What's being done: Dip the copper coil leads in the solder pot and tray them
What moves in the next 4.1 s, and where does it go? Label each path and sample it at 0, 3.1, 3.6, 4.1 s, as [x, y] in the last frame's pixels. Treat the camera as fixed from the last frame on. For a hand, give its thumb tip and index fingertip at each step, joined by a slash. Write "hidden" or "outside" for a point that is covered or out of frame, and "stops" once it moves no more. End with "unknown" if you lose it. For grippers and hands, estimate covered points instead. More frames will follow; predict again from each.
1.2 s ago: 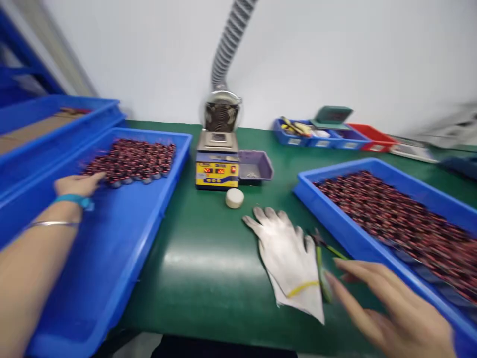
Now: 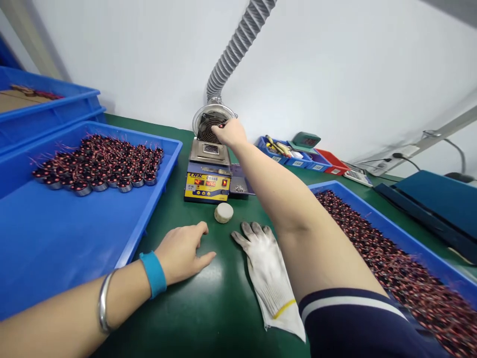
copper wire coil: [221, 126] outside outside hidden
right hand: [215, 125]/[220, 127] outside unknown

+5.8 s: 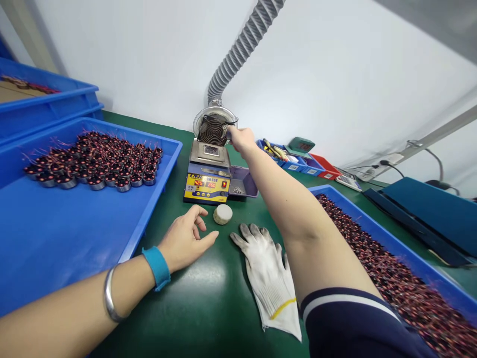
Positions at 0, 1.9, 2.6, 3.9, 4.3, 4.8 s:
copper wire coil: hidden [120, 184] [191, 205] [212, 235] [215, 235] [235, 137]
left hand: [217, 232]/[209, 217] [133, 190]/[120, 183] [206, 207]/[188, 202] [183, 188]/[177, 199] [191, 189]/[171, 207] [205, 242]/[187, 240]
right hand: [231, 122]/[231, 133] [296, 288]/[296, 276] [203, 240]/[211, 213] [209, 253]/[210, 227] [213, 248]/[212, 226] [233, 130]/[236, 140]

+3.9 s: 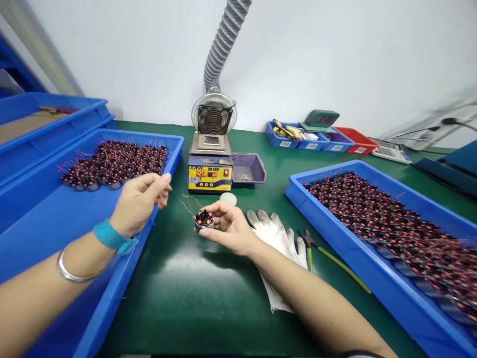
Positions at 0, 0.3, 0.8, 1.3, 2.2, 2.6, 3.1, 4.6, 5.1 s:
copper wire coil: [203, 220] [207, 219] [228, 121] [225, 119] [220, 116] [276, 149] [291, 157] [337, 190] outside
left hand: [172, 177]/[169, 189] [177, 177]/[160, 196] [205, 228]/[190, 228] [202, 224]/[188, 225] [202, 225]/[188, 225] [200, 206]/[194, 210] [138, 180]/[131, 182] unknown
right hand: [199, 236]/[203, 213] [203, 232]/[205, 212] [225, 115]/[229, 125] unknown

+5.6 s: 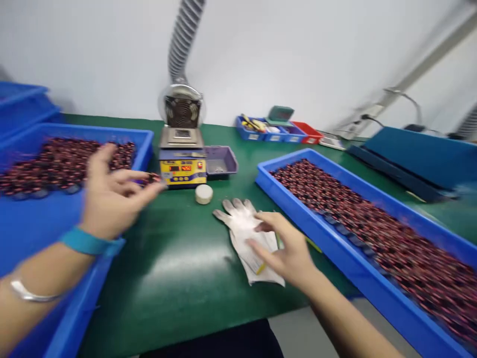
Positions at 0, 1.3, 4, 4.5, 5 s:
copper wire coil: hidden hidden hidden [190, 178] [190, 109]
right hand: [257, 233]/[262, 212] [185, 124]/[187, 118] [209, 242]/[211, 221] [184, 187]/[187, 169] [188, 104]/[192, 114]

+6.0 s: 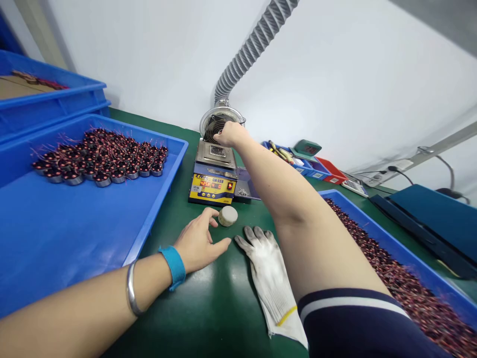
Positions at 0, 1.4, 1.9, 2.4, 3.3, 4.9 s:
copper wire coil: [218, 132] [441, 300] [392, 303] hidden hidden hidden
copper wire coil: hidden hidden hidden hidden [110, 172] [212, 232]
right hand: [218, 135]/[225, 130] [428, 299]/[431, 285] [373, 297]/[398, 306] [283, 295]/[282, 282] [239, 287]/[236, 279] [208, 249]/[204, 215]

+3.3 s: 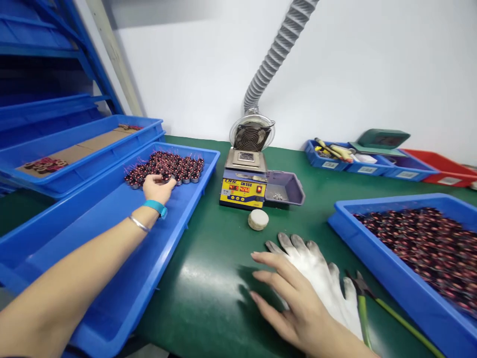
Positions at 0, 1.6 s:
copper wire coil: [162, 180] [232, 227]
left hand: [177, 179]/[167, 178] [219, 187]/[210, 197]
right hand: [258, 284]/[254, 273] [228, 242]/[225, 212]

